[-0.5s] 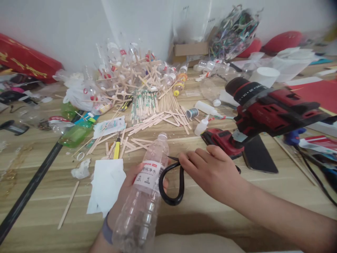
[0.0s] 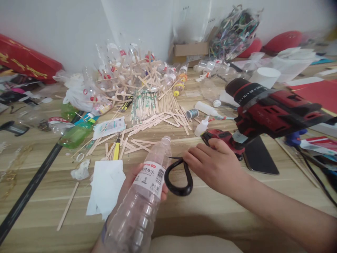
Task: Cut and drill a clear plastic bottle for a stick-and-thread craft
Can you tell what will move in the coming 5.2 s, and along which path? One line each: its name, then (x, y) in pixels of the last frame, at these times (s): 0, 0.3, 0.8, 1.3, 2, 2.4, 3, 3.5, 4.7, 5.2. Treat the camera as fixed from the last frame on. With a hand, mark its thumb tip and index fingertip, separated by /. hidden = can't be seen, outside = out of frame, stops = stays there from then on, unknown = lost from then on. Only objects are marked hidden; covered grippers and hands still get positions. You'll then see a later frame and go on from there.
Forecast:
clear plastic bottle with white label: (144, 195) (148, 194) (147, 195) (144, 196) (145, 196) (139, 197) (141, 200) (138, 200) (142, 190) (143, 184)
black loop-handled scissors: (185, 164) (182, 155) (184, 155) (192, 152) (189, 162) (177, 160) (175, 156) (190, 148) (172, 167) (182, 184)
left hand: (145, 162)/(164, 177) (145, 164)/(167, 170) (143, 166)/(163, 172) (140, 167)/(170, 176) (141, 167)/(165, 171) (147, 160)/(167, 169) (149, 163)/(167, 170) (136, 168)/(169, 175) (129, 183)/(161, 164) (133, 170)/(150, 155)
right hand: (190, 153)/(189, 159) (183, 153)/(190, 162) (177, 162)/(186, 172) (179, 159)/(191, 173) (183, 159)/(189, 165) (192, 150)/(194, 161) (189, 156)/(196, 162) (183, 160)/(193, 170) (170, 158)/(166, 146) (184, 189)/(171, 162)

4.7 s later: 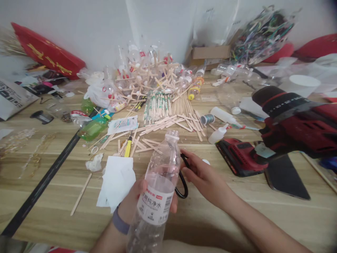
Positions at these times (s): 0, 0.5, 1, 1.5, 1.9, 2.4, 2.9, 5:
clear plastic bottle with white label: (157, 193) (157, 187) (156, 185) (157, 185) (160, 185) (158, 185) (154, 190) (153, 191)
black loop-handled scissors: (184, 173) (196, 193) (206, 203) (227, 204) (236, 204) (215, 200) (208, 184) (229, 196)
left hand: (146, 184)/(175, 169) (149, 172)/(164, 157) (147, 174)/(159, 159) (152, 192)/(159, 159) (156, 199)/(163, 165) (152, 178)/(160, 160) (143, 167)/(168, 169) (144, 168)/(167, 169)
right hand: (184, 164)/(178, 150) (197, 198)/(185, 167) (207, 212)/(187, 177) (223, 212)/(197, 183) (227, 204)/(202, 186) (213, 200)/(188, 173) (209, 190)/(196, 165) (204, 187)/(205, 189)

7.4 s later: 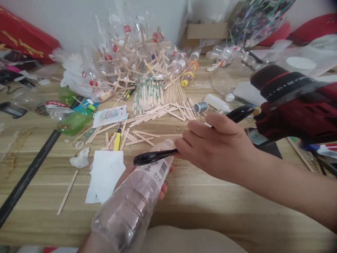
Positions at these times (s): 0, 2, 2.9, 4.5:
clear plastic bottle with white label: (138, 195) (155, 191) (153, 192) (160, 191)
black loop-handled scissors: (179, 149) (190, 156) (220, 148) (206, 163)
left hand: (154, 159)/(171, 173) (144, 165)/(167, 177) (136, 168)/(176, 169) (163, 201)/(151, 145)
right hand: (184, 137)/(192, 148) (192, 149)/(198, 163) (203, 159)/(206, 169) (206, 164)/(206, 178)

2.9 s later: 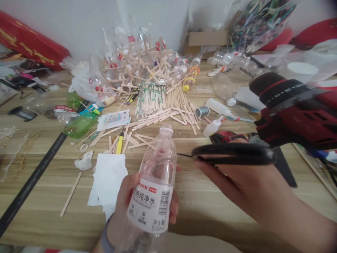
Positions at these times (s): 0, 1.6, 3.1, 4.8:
clear plastic bottle with white label: (153, 195) (160, 194) (166, 200) (162, 196)
black loop-handled scissors: (219, 153) (206, 168) (202, 184) (211, 197)
left hand: (137, 171)/(176, 173) (162, 204)/(152, 148) (160, 193)/(169, 167) (149, 189)/(172, 180)
right hand: (201, 163)/(205, 174) (205, 169)/(206, 183) (210, 171)/(210, 187) (225, 178)/(210, 191)

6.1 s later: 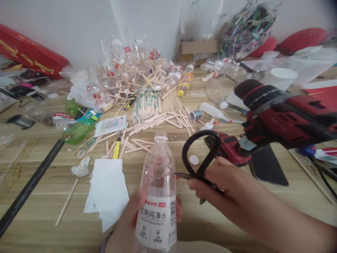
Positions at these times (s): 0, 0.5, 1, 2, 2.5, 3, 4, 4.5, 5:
clear plastic bottle with white label: (158, 200) (157, 202) (156, 204) (161, 205) hidden hidden hidden (165, 212) (161, 209)
black loop-handled scissors: (202, 169) (200, 200) (212, 199) (192, 188) (197, 171) (204, 172) (207, 206) (206, 207) (221, 192)
right hand: (192, 178)/(205, 198) (210, 184)/(200, 194) (205, 180)/(196, 188) (214, 184)/(209, 196) (197, 180)/(206, 191) (197, 188)/(215, 202) (217, 185)/(219, 201) (224, 190)/(215, 197) (212, 182)/(211, 197)

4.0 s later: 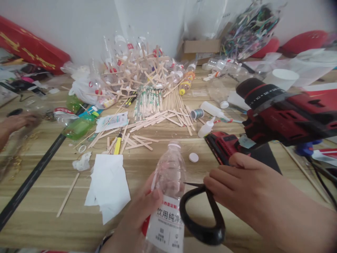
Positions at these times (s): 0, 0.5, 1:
black loop-handled scissors: (206, 200) (205, 200) (220, 186)
right hand: (216, 180)/(217, 196) (222, 184)/(214, 191) (211, 177)/(211, 191)

